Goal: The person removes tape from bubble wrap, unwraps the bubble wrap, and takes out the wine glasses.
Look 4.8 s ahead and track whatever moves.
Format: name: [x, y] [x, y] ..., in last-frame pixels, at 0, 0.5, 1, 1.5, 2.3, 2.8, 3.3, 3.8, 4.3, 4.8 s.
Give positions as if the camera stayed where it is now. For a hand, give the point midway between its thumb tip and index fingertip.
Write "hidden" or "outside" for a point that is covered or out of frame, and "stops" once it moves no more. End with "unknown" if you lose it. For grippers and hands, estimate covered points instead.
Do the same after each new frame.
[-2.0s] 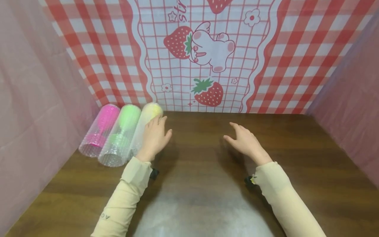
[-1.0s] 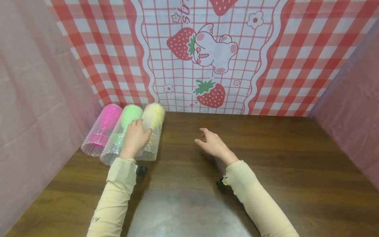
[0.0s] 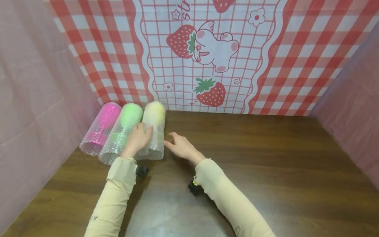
yellow plastic wine glass: [153, 122] [155, 123] [161, 124] [167, 124] [182, 128] [192, 132] [201, 135] [208, 138] [213, 141] [218, 144]
clear bubble wrap sheet: [152, 132] [156, 132] [161, 133] [167, 134] [181, 137] [190, 142] [200, 146] [207, 151] [214, 155] [219, 159]
left hand: [151, 125] [152, 124] [159, 127] [166, 128] [178, 130] [187, 134] [195, 138] [203, 142] [209, 146] [213, 151]
right hand: [170, 137] [170, 133] [175, 137] [182, 136] [191, 135] [200, 140] [210, 142] [220, 138] [226, 137] [229, 139]

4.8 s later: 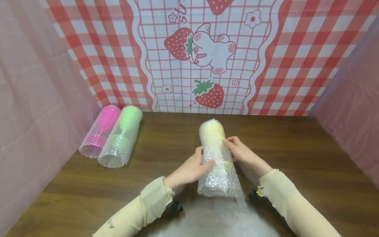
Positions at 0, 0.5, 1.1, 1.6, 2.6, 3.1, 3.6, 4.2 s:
clear bubble wrap sheet: [217, 160] [217, 162] [213, 162] [211, 162] [207, 163] stops
left hand: [211, 152] [210, 151] [212, 126] [221, 131] [212, 131] [217, 130] [216, 131] [214, 131]
right hand: [228, 140] [226, 144] [224, 144] [223, 144] [219, 145] stops

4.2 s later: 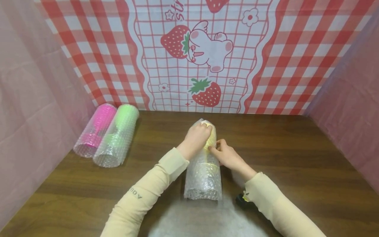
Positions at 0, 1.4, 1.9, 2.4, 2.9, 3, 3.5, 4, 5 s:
left hand: [211, 130] [197, 124] [197, 126] [199, 125] [199, 123] [198, 123] [197, 122] [194, 122] [191, 123]
right hand: [215, 146] [214, 145] [217, 132] [208, 124] stops

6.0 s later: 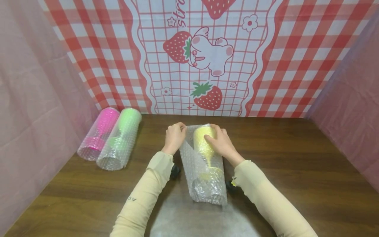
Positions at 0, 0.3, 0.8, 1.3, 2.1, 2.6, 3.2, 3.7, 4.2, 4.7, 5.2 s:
yellow plastic wine glass: [206, 149] [207, 149] [208, 149] [208, 149] [210, 149] [212, 149] [214, 149] [215, 149] stops
left hand: [190, 128] [188, 128] [186, 129] [184, 130] [181, 132] [180, 134] [178, 135] [177, 136] [175, 137] stops
right hand: [211, 129] [212, 129] [214, 129] [216, 129] [219, 129] [222, 129] [225, 130] [228, 130] [230, 131] [232, 133] [235, 131]

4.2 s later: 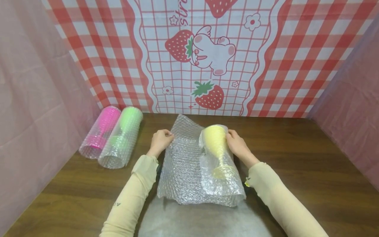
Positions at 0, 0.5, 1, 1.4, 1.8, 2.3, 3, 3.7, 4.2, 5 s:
right hand: [231, 131] [234, 132] [236, 131] [231, 120] [211, 129] [212, 134] [219, 128] [224, 125] [230, 123] [237, 125]

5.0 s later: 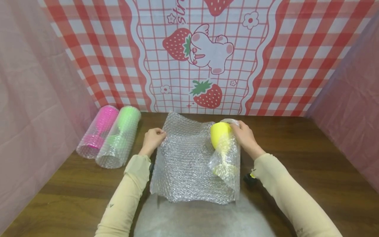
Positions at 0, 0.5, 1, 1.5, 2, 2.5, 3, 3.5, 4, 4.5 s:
yellow plastic wine glass: [222, 144] [225, 145] [226, 145] [229, 145] [231, 147] [234, 147] [237, 147] stops
clear bubble wrap sheet: [197, 161] [198, 161] [198, 161] [199, 161] [201, 162] [202, 162] [203, 162] [206, 162] stops
right hand: [235, 124] [240, 124] [240, 123] [243, 125] [247, 127] [252, 128] [256, 130] [261, 131] [262, 132] [255, 127]

